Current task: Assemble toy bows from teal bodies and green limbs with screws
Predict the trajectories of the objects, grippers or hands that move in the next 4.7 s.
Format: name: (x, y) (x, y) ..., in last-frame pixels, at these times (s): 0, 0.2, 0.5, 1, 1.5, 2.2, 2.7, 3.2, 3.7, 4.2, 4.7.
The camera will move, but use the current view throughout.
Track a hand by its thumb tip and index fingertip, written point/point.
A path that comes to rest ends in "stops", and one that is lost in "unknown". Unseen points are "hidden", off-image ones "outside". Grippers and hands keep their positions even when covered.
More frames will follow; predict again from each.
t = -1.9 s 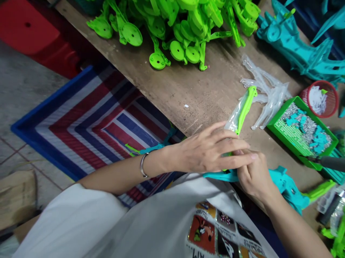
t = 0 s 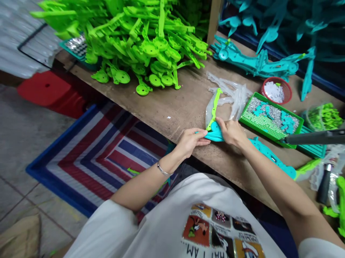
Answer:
teal toy bow with green limbs: (250, 145) (251, 144) (262, 146) (260, 146) (260, 145) (259, 145) (254, 143) (251, 144) (255, 146) (254, 152) (256, 153)
gray electric screwdriver: (318, 138) (318, 138) (318, 138) (332, 115) (303, 107) (301, 106) (296, 117) (276, 117) (256, 116) (334, 127) outside
left hand: (209, 131)/(208, 134) (205, 130)/(208, 135) (208, 131)/(208, 134) (208, 131)/(208, 134) (208, 130)/(208, 135) (208, 130)/(209, 135) (208, 130)/(209, 136) (207, 130)/(209, 136) (208, 130)/(207, 136) (203, 141)/(198, 143) (257, 168)/(262, 142)
right hand: (217, 118)/(222, 133) (218, 118)/(223, 133) (240, 134)/(246, 129) (291, 115)/(300, 109) (278, 102)/(281, 102) (273, 103)/(277, 103) (266, 112)/(270, 110) unknown

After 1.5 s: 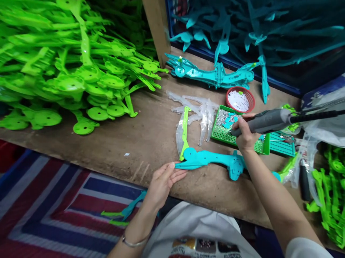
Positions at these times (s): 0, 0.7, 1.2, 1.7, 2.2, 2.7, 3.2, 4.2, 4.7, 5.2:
teal toy bow with green limbs: (235, 164) (234, 165) (227, 168) (223, 173) (228, 172) (232, 171) (234, 171) (216, 171) stops
gray electric screwdriver: (263, 123) (262, 122) (260, 154) (237, 161) (206, 171) (289, 149) (321, 162) stops
left hand: (176, 163)/(180, 164) (175, 163)/(181, 163) (175, 164)/(181, 166) (173, 164)/(179, 167) (174, 165)/(178, 168) (173, 177)/(170, 176) (238, 188)/(237, 159) (230, 179)/(229, 165) (229, 178)/(231, 157) (233, 181)/(232, 161)
right hand: (240, 119)/(244, 117) (236, 121)/(241, 119) (221, 151)/(226, 146) unknown

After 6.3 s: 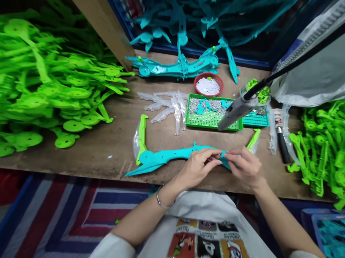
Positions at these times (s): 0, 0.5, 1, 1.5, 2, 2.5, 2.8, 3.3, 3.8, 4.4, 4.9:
gray electric screwdriver: (236, 112) (236, 112) (236, 112) (236, 112) (246, 100) (265, 100) (264, 100) (252, 138) (257, 119) (261, 103) (261, 101)
left hand: (220, 160)/(222, 152) (216, 156)/(218, 153) (216, 152)/(212, 156) (216, 153)/(219, 151) (217, 163)/(221, 153) (216, 170)/(222, 159) (213, 168)/(221, 157) (212, 167)/(222, 155) (214, 167)/(221, 154) (211, 167)/(220, 157) (214, 167)/(221, 157)
right hand: (232, 158)/(226, 156) (225, 161)/(228, 163) (232, 156)/(235, 152) (230, 156)/(232, 149) (226, 113)/(233, 101) (246, 103)/(251, 103) (245, 103)/(250, 102) (230, 141)/(230, 144) unknown

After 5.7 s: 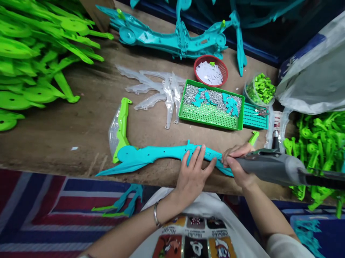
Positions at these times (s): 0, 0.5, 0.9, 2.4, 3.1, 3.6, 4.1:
teal toy bow with green limbs: (189, 153) (188, 153) (188, 153) (193, 151) (203, 154) stops
gray electric screwdriver: (268, 168) (271, 130) (273, 109) hidden (278, 115) (278, 148) (255, 139)
left hand: (206, 170)/(216, 159) (205, 169)/(215, 159) (204, 168)/(215, 159) (207, 168)/(216, 153) (205, 167)/(203, 142) stops

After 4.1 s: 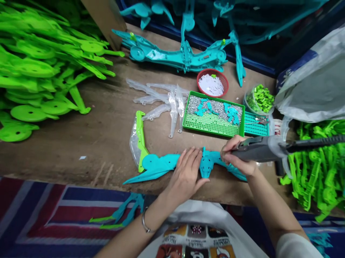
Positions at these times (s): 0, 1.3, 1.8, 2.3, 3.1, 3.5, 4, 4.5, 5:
gray electric screwdriver: (258, 150) (249, 115) (259, 153) (256, 134) (252, 115) (254, 115) (265, 184) (263, 145) (262, 120)
left hand: (208, 178)/(204, 152) (208, 177)/(201, 151) (209, 178)/(201, 152) (209, 178)/(199, 152) (208, 177)/(200, 152) (209, 177)/(200, 152) (210, 180)/(200, 152) (208, 178)/(200, 153) (213, 176)/(214, 157)
right hand: (230, 155)/(231, 146) (223, 117)/(228, 113) (220, 155)/(224, 143) unknown

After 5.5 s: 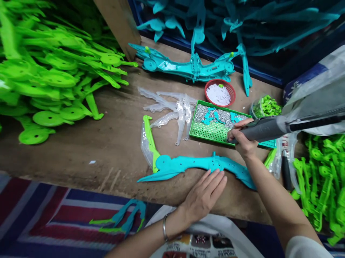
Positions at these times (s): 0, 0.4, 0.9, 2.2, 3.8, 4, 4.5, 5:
gray electric screwdriver: (261, 130) (262, 163) (266, 132) (225, 156) (264, 132) (279, 150) (211, 165) hidden
right hand: (234, 129)/(240, 126) (229, 151)/(237, 141) (236, 129)/(243, 124) (186, 164)/(192, 158) (239, 130)/(245, 126) (244, 143)/(251, 134) (180, 166)/(185, 155) unknown

